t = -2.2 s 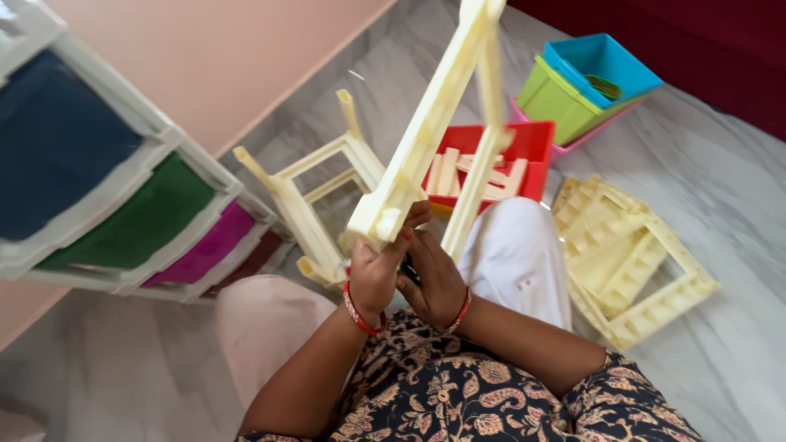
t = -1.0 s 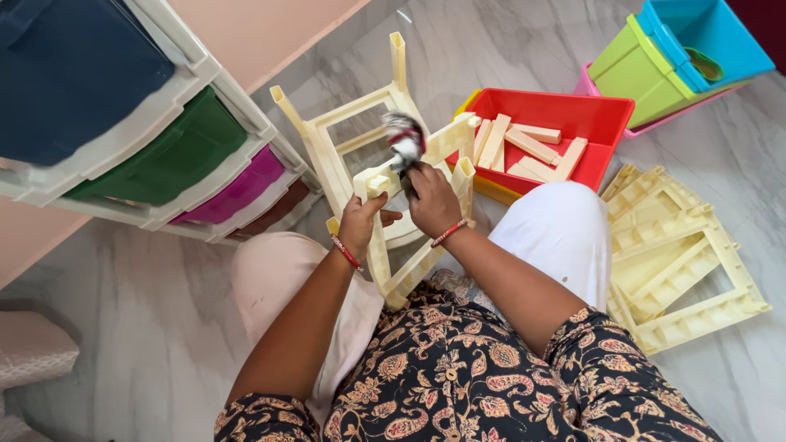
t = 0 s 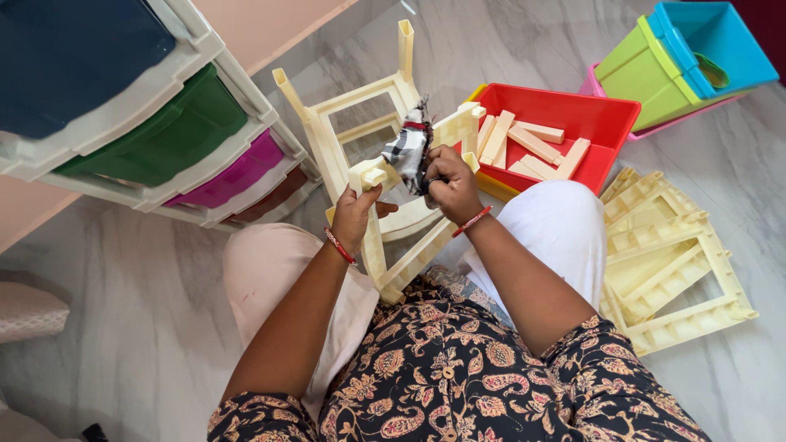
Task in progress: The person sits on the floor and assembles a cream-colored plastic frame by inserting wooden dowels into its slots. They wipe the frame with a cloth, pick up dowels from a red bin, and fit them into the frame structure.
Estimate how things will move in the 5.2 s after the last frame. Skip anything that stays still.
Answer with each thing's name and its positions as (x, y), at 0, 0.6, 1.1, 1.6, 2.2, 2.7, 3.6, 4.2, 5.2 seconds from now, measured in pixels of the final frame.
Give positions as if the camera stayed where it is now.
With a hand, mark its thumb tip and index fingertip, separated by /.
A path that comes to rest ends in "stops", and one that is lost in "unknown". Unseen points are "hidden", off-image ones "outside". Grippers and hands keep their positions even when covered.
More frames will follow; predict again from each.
cream rectangular plastic frame: (415, 203) (420, 204) (420, 202) (421, 194) (419, 194) (411, 190) (422, 185) (423, 186) (408, 183)
black, white and red checked cloth: (411, 150) (410, 162) (403, 172) (445, 129) (441, 128) (471, 108) (476, 97) (505, 99) (352, 187)
left hand: (377, 186)/(380, 177) (387, 191)/(391, 182) (381, 193)/(384, 182) (375, 191)/(379, 187) (373, 195)/(375, 186) (361, 191)/(360, 184) (363, 194)/(366, 183) (373, 203)/(374, 191) (348, 178)/(349, 158)
right hand: (433, 185)/(429, 184) (397, 198)/(389, 183) (410, 197)/(399, 194) (437, 159)/(439, 139) (442, 158)/(434, 147) (488, 130)/(484, 117) (496, 121)/(495, 111) (493, 125)/(486, 102) (374, 219)/(365, 211)

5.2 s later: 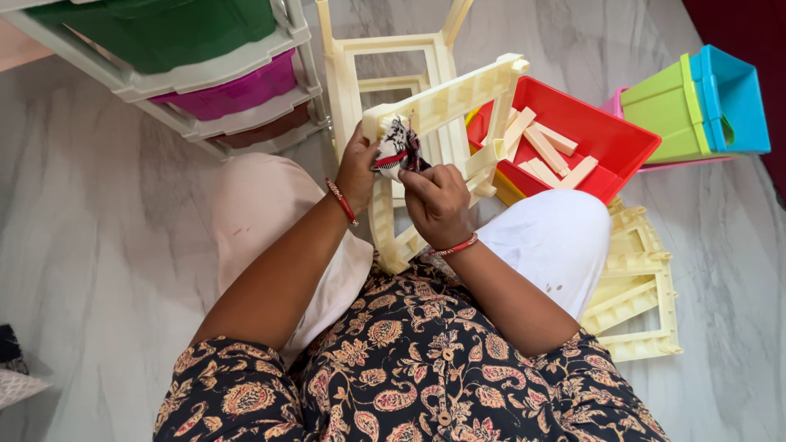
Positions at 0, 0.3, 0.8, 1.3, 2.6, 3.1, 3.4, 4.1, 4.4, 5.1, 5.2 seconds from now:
cream rectangular plastic frame: (442, 160) (434, 171) (435, 183) (433, 175) (425, 170) (429, 171) (425, 168) (422, 167) stops
black, white and red checked cloth: (397, 147) (404, 157) (408, 165) (397, 167) (408, 213) (391, 207) (404, 215) (390, 213) (386, 218) (381, 223) (383, 225)
left hand: (384, 137)/(388, 116) (393, 136)/(396, 123) (406, 147)/(406, 143) (393, 133)/(394, 132) (400, 129)/(399, 127) (405, 133)/(396, 137) (398, 127)/(392, 133) (392, 125)/(388, 136) (394, 128)/(389, 139) (383, 121)/(385, 129) (383, 121)/(385, 129)
right hand: (408, 186)/(405, 176) (391, 192)/(384, 174) (403, 190)/(394, 180) (400, 198)/(394, 185) (421, 215)/(416, 203) (396, 223)/(386, 211) (421, 213)/(406, 208) (401, 231)/(393, 222) (398, 236)/(393, 229) (401, 240)/(385, 230) (403, 241)/(390, 234)

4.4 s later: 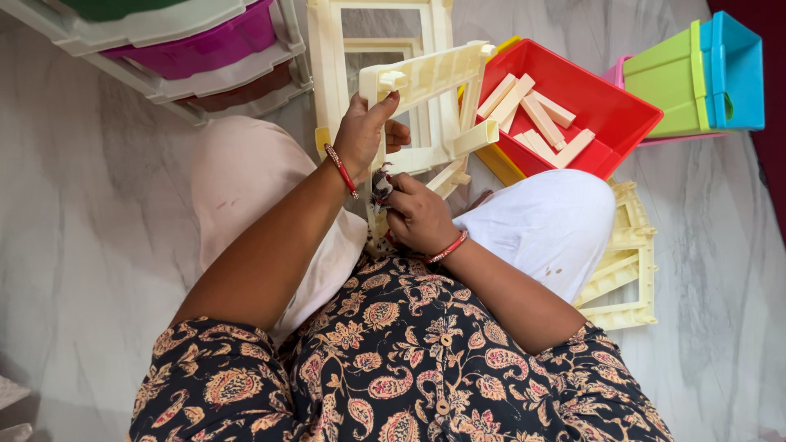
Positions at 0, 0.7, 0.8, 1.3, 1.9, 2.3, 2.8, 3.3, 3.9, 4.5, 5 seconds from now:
cream rectangular plastic frame: (424, 138) (419, 137) (418, 137) (417, 138) (409, 132) (454, 98) (442, 88) (442, 93) (426, 92) stops
black, white and red checked cloth: (382, 192) (377, 197) (378, 199) (384, 212) (406, 198) (422, 172) (396, 157) (392, 169) (384, 176) (391, 181) (413, 184)
left hand: (394, 92)/(386, 104) (381, 84)/(382, 93) (382, 84)/(382, 93) (382, 85)/(381, 95) (342, 62)/(363, 73) (402, 115)/(412, 112) (395, 105)/(403, 107) (392, 104)/(404, 112) (359, 87)/(385, 99) (363, 91)/(389, 101) (354, 84)/(385, 97)
right hand: (394, 211)/(388, 204) (397, 216)/(381, 205) (400, 216)/(386, 209) (404, 217)/(394, 215) (422, 210)/(407, 189) (424, 184)/(419, 158) (392, 185)/(393, 156) (392, 187)/(385, 172) (407, 194)/(396, 177) (392, 207)/(386, 185) (404, 199)/(410, 185)

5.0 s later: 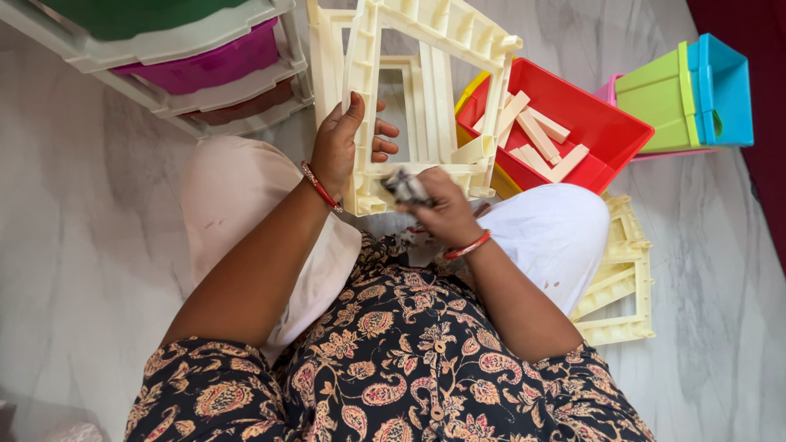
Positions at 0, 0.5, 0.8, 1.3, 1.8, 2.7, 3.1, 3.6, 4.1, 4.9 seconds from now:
cream rectangular plastic frame: (427, 101) (417, 101) (421, 100) (424, 93) (412, 93) (407, 93) (405, 90) (386, 104) (409, 73) (380, 45)
black, white and red checked cloth: (408, 192) (410, 178) (409, 184) (452, 167) (441, 179) (447, 182) (459, 164) (452, 187) (449, 167) (431, 161)
left hand: (350, 94)/(381, 106) (341, 89)/(373, 103) (342, 91)/(376, 104) (331, 82)/(370, 96) (314, 77)/(361, 93) (312, 72)/(354, 90) (301, 69)/(350, 87) (289, 56)/(342, 78) (431, 179)/(428, 122) (377, 145)/(379, 71)
right hand: (399, 207)/(405, 193) (382, 216)/(405, 181) (395, 214)/(401, 196) (435, 178)/(442, 167) (422, 214)/(437, 185) (449, 199)/(450, 185) (458, 193)/(460, 172) (450, 209)/(456, 200) (436, 187)/(443, 185) (411, 195)/(431, 163)

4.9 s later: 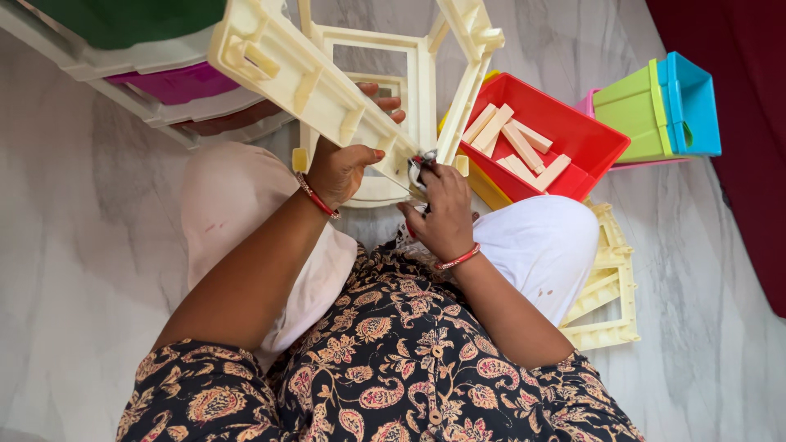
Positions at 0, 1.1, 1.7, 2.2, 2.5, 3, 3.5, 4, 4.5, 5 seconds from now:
cream rectangular plastic frame: (375, 61) (380, 63) (395, 67) (392, 66) (398, 71) (392, 71) (400, 75) (398, 77) (388, 69) (372, 98)
black, white and red checked cloth: (424, 172) (431, 196) (421, 196) (458, 180) (450, 181) (459, 185) (465, 170) (497, 159) (490, 179) (632, 210)
left hand: (372, 156)/(373, 86) (367, 151)/(377, 103) (368, 156)/(384, 112) (365, 156)/(384, 113) (370, 159)/(388, 116) (363, 155)/(382, 113) (365, 158)/(387, 118) (360, 156)/(385, 119) (366, 155)/(380, 115) (367, 153)/(377, 116)
right hand: (405, 205)/(424, 175) (447, 176)/(451, 174) (427, 196)/(419, 179) (469, 171)/(472, 157) (456, 180)/(456, 156) (478, 164)/(476, 156) (471, 177)/(468, 158) (503, 160)/(505, 136) (517, 157)/(527, 141) (667, 204)/(692, 196)

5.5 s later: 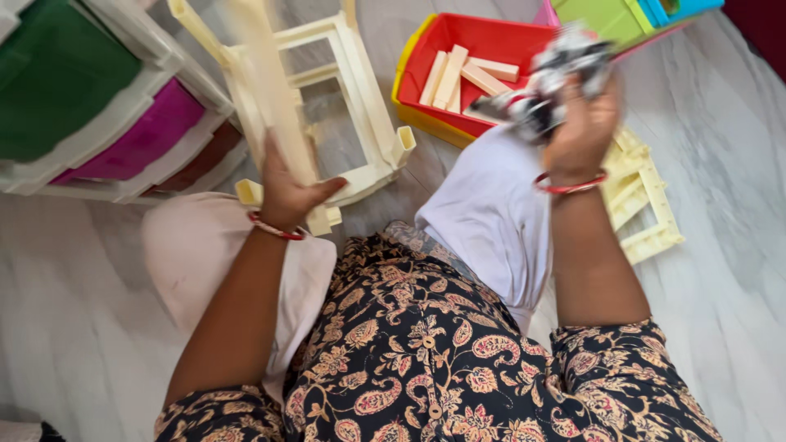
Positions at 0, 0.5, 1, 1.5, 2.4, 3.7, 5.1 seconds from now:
cream rectangular plastic frame: (276, 98) (369, 42) outside (322, 51) (495, 80) (468, 171) (457, 152)
black, white and red checked cloth: (553, 80) (388, 204) (421, 164) (464, 106) outside (433, 76) (563, 190)
left hand: (345, 180)/(303, 125) (375, 205)/(338, 127) (209, 68)/(215, 52) (269, 100)/(253, 78) (364, 201)/(372, 157) (397, 150)/(385, 141) (385, 140)/(374, 131)
right hand: (568, 80)/(579, 59) (380, 166)/(380, 137) (464, 91)/(448, 35) (490, 66)/(501, 36) (504, 76)/outside (426, 101)/(450, 39) (583, 196)/(570, 176)

